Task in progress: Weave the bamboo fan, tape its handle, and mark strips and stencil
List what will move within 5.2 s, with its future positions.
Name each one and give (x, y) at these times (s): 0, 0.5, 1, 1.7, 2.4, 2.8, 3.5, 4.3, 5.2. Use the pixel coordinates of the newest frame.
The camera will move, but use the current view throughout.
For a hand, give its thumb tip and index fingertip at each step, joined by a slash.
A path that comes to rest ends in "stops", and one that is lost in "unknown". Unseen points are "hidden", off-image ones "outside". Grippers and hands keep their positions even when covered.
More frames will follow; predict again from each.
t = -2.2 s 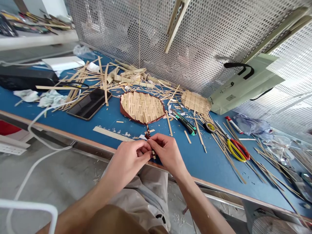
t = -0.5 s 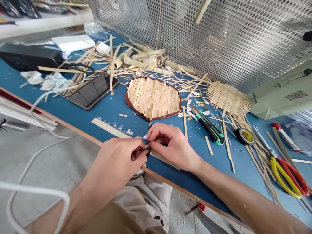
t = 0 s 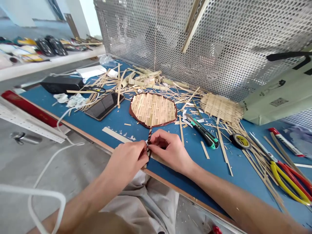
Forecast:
left hand: (140, 153)/(139, 158) (145, 147)/(144, 153) (149, 142)/(148, 148) (149, 142)/(148, 148) (151, 140)/(148, 147) (152, 139)/(150, 146) (149, 144)/(152, 147) (150, 141)/(150, 148) (149, 145)/(152, 152)
right hand: (149, 146)/(151, 148) (158, 145)/(154, 146) (156, 138)/(157, 138) (156, 141)/(155, 141) (157, 143)/(154, 145) (156, 140)/(152, 143) (156, 138)/(154, 144) (158, 134)/(158, 138) (159, 134)/(158, 137)

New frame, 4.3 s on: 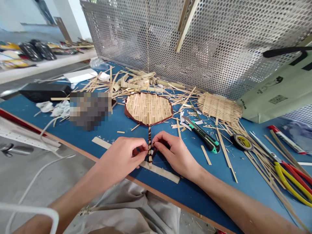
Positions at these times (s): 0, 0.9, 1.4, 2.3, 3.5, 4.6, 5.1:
left hand: (146, 151)/(145, 159) (145, 156)/(148, 164) (142, 155)/(146, 162) (143, 157)/(146, 163) (131, 173)/(136, 182) (126, 179)/(131, 188) (125, 179)/(129, 188)
right hand: (155, 142)/(154, 147) (155, 141)/(154, 145) (153, 153)/(150, 159) (152, 154)/(148, 161) (155, 150)/(143, 153) (151, 149)/(144, 155) (151, 149)/(144, 155)

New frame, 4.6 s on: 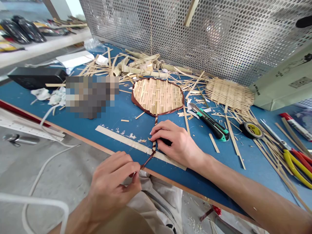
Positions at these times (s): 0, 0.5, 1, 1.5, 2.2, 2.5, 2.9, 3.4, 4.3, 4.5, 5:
woven bamboo fan with brown ribbon trim and wrapped handle: (158, 97) (159, 97) (159, 95) (150, 53) (167, 65) (168, 68) (184, 82) (162, 102) (161, 101) (151, 118) (189, 99)
left hand: (135, 167)/(141, 175) (133, 167)/(138, 175) (135, 118)/(143, 120) (151, 92)/(145, 88) (141, 86)/(142, 88) (158, 109)/(155, 105) (95, 71)/(129, 93) (131, 85)/(136, 82) (168, 57)/(170, 46) (175, 72)/(178, 60) (157, 52)/(163, 73)
right hand: (159, 137)/(151, 143) (158, 137)/(151, 144) (160, 142)/(150, 146) (185, 131)/(172, 128) (212, 96)/(209, 116) (208, 99)/(213, 118) (237, 93)/(235, 117) (206, 104)/(208, 123) (204, 111)/(207, 128) (230, 95)/(207, 109) (225, 95)/(218, 92)

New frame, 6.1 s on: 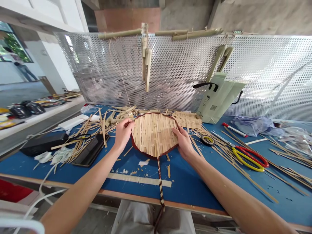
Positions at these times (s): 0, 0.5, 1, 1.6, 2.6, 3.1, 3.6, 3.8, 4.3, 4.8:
woven bamboo fan with brown ribbon trim and wrapped handle: (155, 135) (155, 136) (148, 150) (145, 161) (139, 144) (160, 111) (154, 116) (147, 118) (144, 121) (141, 128)
left hand: (134, 123)/(132, 129) (133, 126)/(132, 129) (138, 125)/(136, 128) (143, 131)/(141, 135) (135, 125)/(133, 125) (112, 113)/(121, 116) (124, 115)/(128, 118) (132, 119)/(129, 116) (134, 121)/(132, 114) (131, 118)/(131, 113)
right hand: (171, 128)/(169, 125) (171, 128)/(169, 125) (161, 133)/(160, 132) (157, 139)/(154, 137) (164, 153)/(166, 157) (171, 129)/(170, 135) (172, 129)/(173, 132) (167, 130)/(167, 133) (158, 131)/(161, 134) (159, 135)/(161, 136)

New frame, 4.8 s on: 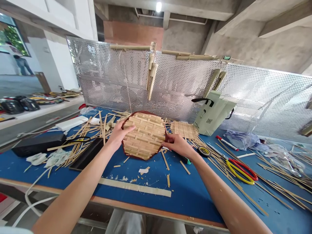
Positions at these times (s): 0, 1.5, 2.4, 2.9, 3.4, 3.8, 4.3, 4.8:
woven bamboo fan with brown ribbon trim and wrapped handle: (144, 135) (144, 139) (145, 142) (145, 143) (145, 143) (145, 142) (143, 134) (142, 133)
left hand: (136, 125)/(135, 119) (139, 127)/(136, 121) (140, 129)/(137, 123) (141, 129)/(138, 123) (141, 130)/(139, 124) (139, 128)/(137, 123) (134, 124)/(131, 119) (134, 123)/(131, 118)
right hand: (161, 144)/(162, 144) (165, 137)/(167, 141) (165, 136)/(165, 138) (168, 136)/(167, 133) (168, 137)/(169, 134) (169, 136)/(172, 138) (156, 143)/(159, 149) (154, 147)/(155, 146)

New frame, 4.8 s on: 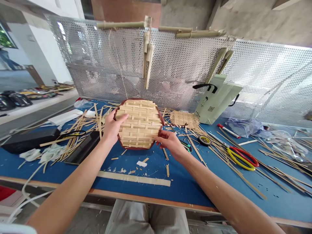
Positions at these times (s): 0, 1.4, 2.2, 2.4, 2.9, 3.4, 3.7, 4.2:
woven bamboo fan with brown ribbon trim and wrapped handle: (139, 124) (138, 126) (153, 115) (151, 118) (165, 115) (175, 117) (167, 109) (149, 113)
left hand: (129, 114)/(126, 109) (127, 114)/(126, 111) (136, 117)/(136, 115) (138, 121)/(137, 119) (129, 115)/(129, 117) (128, 114)/(129, 118) (108, 108)/(113, 111) (98, 107)/(96, 104)
right hand: (152, 138)/(153, 137) (165, 130)/(165, 127) (169, 124)/(172, 133) (167, 127)/(170, 133) (180, 119)/(181, 121) (165, 116)/(165, 116) (146, 111)/(148, 111) (135, 123)/(133, 124)

